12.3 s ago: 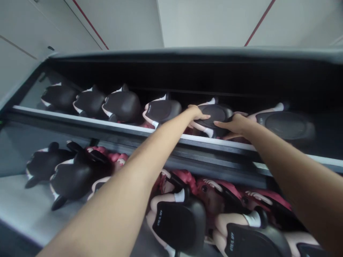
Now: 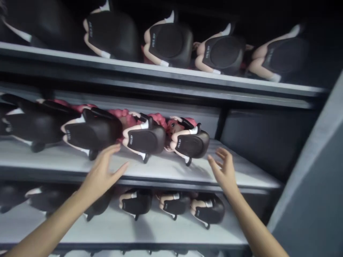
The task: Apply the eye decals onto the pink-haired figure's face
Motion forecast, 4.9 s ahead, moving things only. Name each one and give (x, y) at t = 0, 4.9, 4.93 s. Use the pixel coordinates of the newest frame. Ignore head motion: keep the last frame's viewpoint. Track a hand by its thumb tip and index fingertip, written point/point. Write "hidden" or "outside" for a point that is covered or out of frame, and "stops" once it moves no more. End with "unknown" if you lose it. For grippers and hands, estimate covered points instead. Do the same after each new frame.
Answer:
pink-haired figure with black base: (91, 133) (110, 147) (110, 147)
left hand: (127, 162)/(121, 148) outside outside

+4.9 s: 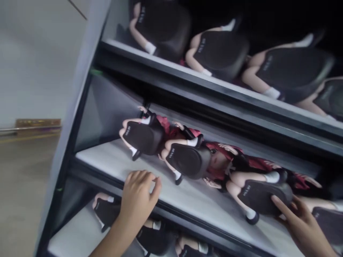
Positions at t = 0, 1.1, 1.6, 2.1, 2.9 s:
pink-haired figure with black base: (262, 196) (248, 180) (257, 180) stops
pink-haired figure with black base: (328, 223) (328, 223) (325, 215) (304, 206) (296, 199)
left hand: (161, 180)/(159, 188) (243, 187)/(237, 164) outside/(302, 188) (299, 209)/(279, 180) outside/(329, 202)
right hand: (265, 197)/(274, 191) (264, 192)/(260, 172) (340, 215)/outside (329, 217)/(330, 194) outside

